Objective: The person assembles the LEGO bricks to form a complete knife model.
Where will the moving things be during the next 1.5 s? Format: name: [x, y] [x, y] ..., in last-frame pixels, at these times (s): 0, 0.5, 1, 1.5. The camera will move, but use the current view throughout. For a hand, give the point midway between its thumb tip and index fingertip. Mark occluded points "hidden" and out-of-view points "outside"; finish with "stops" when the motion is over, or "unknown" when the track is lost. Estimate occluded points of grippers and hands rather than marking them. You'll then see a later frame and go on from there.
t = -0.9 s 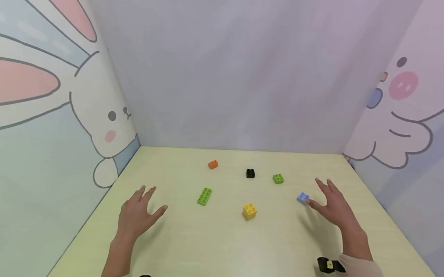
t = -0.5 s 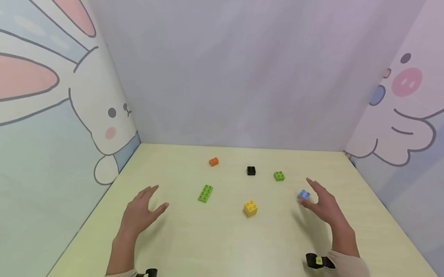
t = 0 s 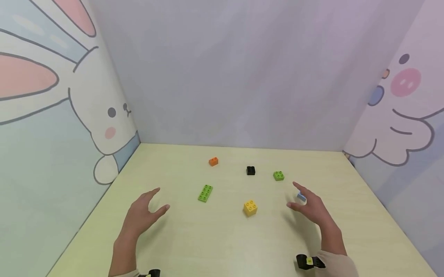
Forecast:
left hand: [161, 200] [169, 199] [181, 199] [189, 199]
right hand: [292, 196] [280, 199] [269, 199] [258, 200]

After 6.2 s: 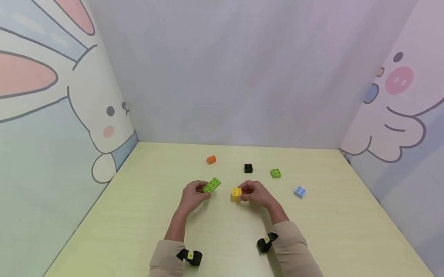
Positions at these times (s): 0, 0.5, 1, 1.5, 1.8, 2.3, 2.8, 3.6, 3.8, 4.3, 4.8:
long green 2x4 LEGO plate: [212, 185] [218, 189] [223, 187] [230, 188] [233, 189] [235, 189] stops
left hand: [209, 191] [214, 193] [220, 191] [226, 191] [229, 192] [231, 192] [232, 192] stops

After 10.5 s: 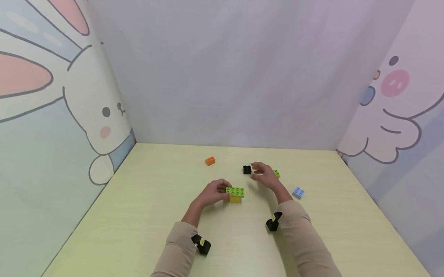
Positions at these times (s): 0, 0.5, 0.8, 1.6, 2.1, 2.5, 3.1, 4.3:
black LEGO brick: [247, 170] [247, 170] [247, 170] [247, 168] [250, 171] [247, 174] [245, 177] [237, 187]
right hand: [252, 171] [253, 167] [252, 168] [251, 169] [252, 173] [249, 176] [247, 179] [239, 190]

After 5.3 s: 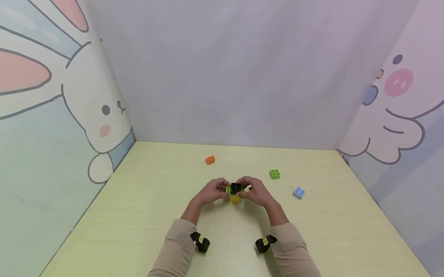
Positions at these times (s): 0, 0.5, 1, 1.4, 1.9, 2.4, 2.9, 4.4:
right hand: [236, 192] [236, 192] [236, 192] [238, 189] [250, 192] [266, 192] [278, 193] [305, 187]

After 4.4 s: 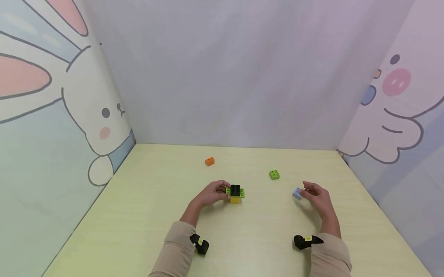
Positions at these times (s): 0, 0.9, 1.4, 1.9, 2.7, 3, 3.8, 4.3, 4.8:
light blue LEGO brick: [298, 193] [299, 193] [300, 191] [293, 190] [272, 186] [263, 186] [244, 184] [238, 184] [236, 185]
right hand: [304, 188] [302, 196] [302, 194] [295, 191] [273, 188] [264, 188] [244, 185] [237, 185] [236, 186]

